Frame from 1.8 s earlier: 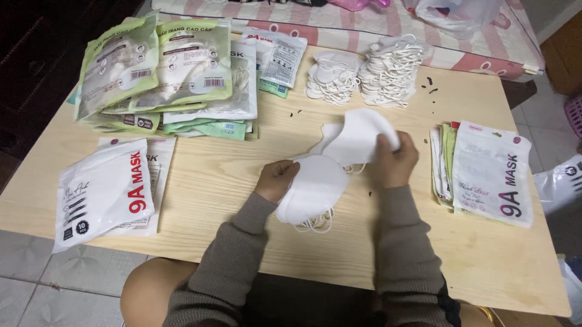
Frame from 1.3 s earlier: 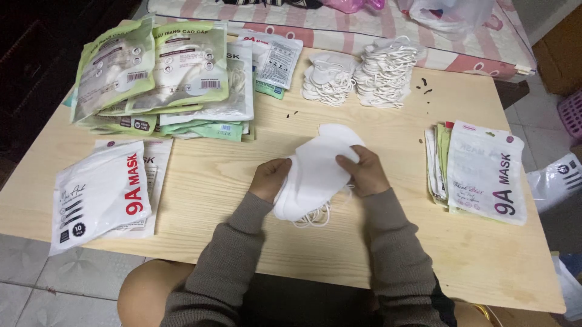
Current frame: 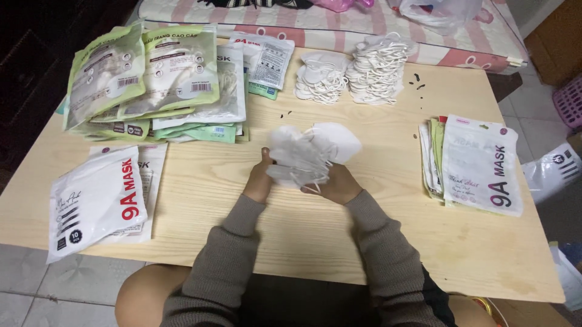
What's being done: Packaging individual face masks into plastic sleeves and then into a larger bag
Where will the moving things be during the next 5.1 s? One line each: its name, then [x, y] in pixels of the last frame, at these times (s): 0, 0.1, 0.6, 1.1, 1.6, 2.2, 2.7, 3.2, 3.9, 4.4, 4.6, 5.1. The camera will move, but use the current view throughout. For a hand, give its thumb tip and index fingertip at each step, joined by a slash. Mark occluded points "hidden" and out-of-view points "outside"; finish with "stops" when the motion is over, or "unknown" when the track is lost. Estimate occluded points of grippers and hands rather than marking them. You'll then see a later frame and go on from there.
stack of white folded masks: [300, 159] [301, 160] [299, 177] [301, 178] [320, 144] [273, 180] [279, 184] stops
left hand: [267, 146]/[281, 153] [267, 146]/[283, 155] [255, 143]/[282, 147] [289, 169]/[291, 154] [273, 149]/[264, 139] [259, 143]/[275, 149] [265, 142]/[283, 156] [266, 143]/[283, 158] [263, 148]/[277, 158] [264, 145]/[278, 155] [257, 146]/[269, 152] [263, 148]/[277, 152]
right hand: [312, 174]/[305, 163] [300, 189]/[302, 167] [308, 184]/[315, 163] [340, 152]/[343, 133] [330, 153]/[338, 143] [279, 201]/[280, 176] [292, 181]/[291, 160] [285, 191]/[283, 178] [287, 189]/[284, 175] [296, 181]/[286, 173] stops

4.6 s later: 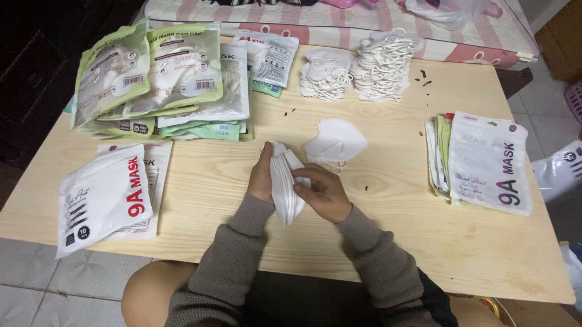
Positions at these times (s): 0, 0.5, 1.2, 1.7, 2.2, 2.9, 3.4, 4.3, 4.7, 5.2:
stack of white folded masks: [286, 184] [286, 185] [286, 184] [287, 184] [288, 184] [288, 184] [288, 184] [308, 160] [303, 161] [318, 145]
left hand: [262, 145]/[275, 150] [268, 147]/[282, 151] [269, 145]/[281, 149] [268, 146]/[278, 147] [269, 145]/[277, 147] [273, 143]/[278, 148] [271, 146]/[276, 149] [308, 166]/[303, 160] [296, 166]/[283, 153] [438, 195]/[441, 185]
right hand: [296, 185]/[292, 172] [298, 183]/[291, 172] [298, 183]/[290, 168] [299, 181]/[292, 169] [296, 183]/[293, 165] [299, 179]/[293, 165] [298, 181]/[295, 162] [329, 161]/[332, 145] [316, 169]/[318, 156] [333, 154]/[337, 142]

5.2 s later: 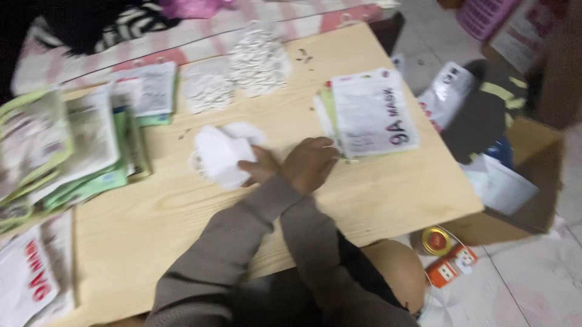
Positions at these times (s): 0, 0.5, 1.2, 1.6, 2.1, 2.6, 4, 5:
stack of white folded masks: [223, 157] [226, 159] [257, 142] [271, 134] [274, 155] [250, 219] [236, 225] hidden
white pouch with purple 9A MASK lettering: [373, 113] [370, 110] [249, 106] [209, 221] [201, 226] [185, 225] [187, 228] [214, 253]
left hand: [336, 162]/[337, 152] [349, 155]/[352, 145] [211, 143]/[214, 141] [153, 222]/[153, 219] [247, 244]/[234, 225] [229, 225]/[225, 216] [223, 228]/[219, 218] [234, 237]/[228, 222]
right hand: [237, 161]/[243, 146] [276, 173]/[281, 158] [291, 146]/[306, 129] [277, 142]/[297, 131] [283, 167]/[290, 146] [265, 216]/[260, 198] [248, 233]/[246, 215] [238, 252]/[235, 235]

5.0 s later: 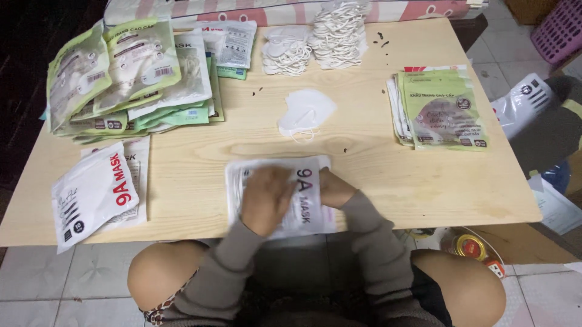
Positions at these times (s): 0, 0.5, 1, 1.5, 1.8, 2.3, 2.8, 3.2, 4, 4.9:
white pouch with purple 9A MASK lettering: [280, 196] [282, 195] [277, 195] [256, 183] [218, 178] [185, 166] stops
white pouch with red 9A MASK lettering: [94, 194] [94, 194] [94, 194] [94, 194] [96, 194] [107, 188] [116, 184] [128, 183] [67, 204] [40, 199]
left hand: [297, 188]/[292, 174] [259, 164]/[263, 161] [250, 170]/[240, 156] [137, 172]/[119, 165] [126, 174]/[90, 170] [138, 187]/[109, 162] [82, 182]/[48, 182] [77, 199]/[67, 200] [9, 227]/[9, 223] [145, 193]/[128, 169]
right hand: [298, 202]/[294, 188] [326, 152]/[328, 139] [286, 173]/[296, 145] [261, 179]/[264, 161] [212, 171]/[231, 158] [180, 158]/[192, 143] [186, 156]/[201, 144] [180, 176]/[181, 165] [151, 238]/[141, 224] [175, 216]/[172, 185]

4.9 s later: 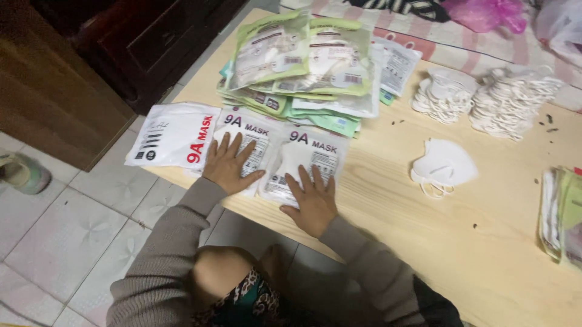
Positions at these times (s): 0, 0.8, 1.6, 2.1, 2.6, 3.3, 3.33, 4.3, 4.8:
short pile of white masks: [444, 94] [444, 94] [449, 90] [448, 142] [445, 159] [464, 161] stops
single white folded mask: hidden hidden hidden hidden hidden [465, 143] [471, 144] [402, 187] [401, 182]
single white folded mask: hidden hidden hidden hidden hidden hidden hidden [425, 204] [403, 232]
single white folded mask: [444, 164] [454, 167] [509, 225] stops
left hand: [265, 174]/[255, 143] [424, 195]/[419, 179] [399, 158]/[401, 157] [396, 150]/[395, 146] [394, 154]/[396, 150] [408, 153]/[403, 145] [411, 155]/[405, 142] [384, 176]/[388, 170] [383, 174]/[393, 165]
right hand: [281, 209]/[288, 177] [449, 167]/[477, 149] [437, 111]/[429, 87] [419, 157]/[415, 143] [460, 146]/[471, 128] [483, 159]/[485, 159] [486, 162]/[488, 162] [489, 180]/[485, 184] [459, 215]/[454, 187]

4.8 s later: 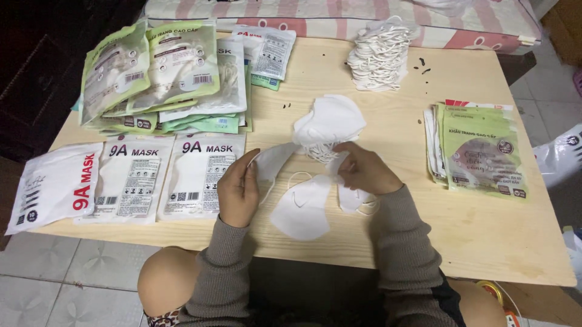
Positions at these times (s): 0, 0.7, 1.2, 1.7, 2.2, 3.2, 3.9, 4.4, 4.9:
single white folded mask: [271, 166] [265, 172] [272, 171] [288, 176] [288, 180] [311, 202] [301, 188] [303, 193] [289, 195]
single white folded mask: [303, 209] [311, 222] [306, 188] [294, 179] hidden hidden hidden hidden hidden
single white folded mask: [353, 186] [353, 186] [353, 186] [353, 186] [350, 182] [338, 172] hidden hidden hidden
single white folded mask: hidden hidden hidden hidden hidden hidden [352, 183] [356, 181] [327, 194]
left hand: [251, 164]/[258, 153] [246, 165]/[252, 157] [254, 162]/[264, 155] [270, 163]/[278, 156] [270, 167]/[275, 157] [298, 185]/[296, 175] [284, 175]/[276, 158] [287, 174]/[288, 164] [292, 172]/[293, 163]
right hand: [343, 177]/[335, 153] [295, 228]/[276, 215] [319, 151]/[323, 153] [314, 153]/[318, 155] [342, 155]/[343, 148] [345, 169]/[359, 156] [355, 160]/[359, 151] [362, 170]/[367, 161] [329, 180]/[334, 164]

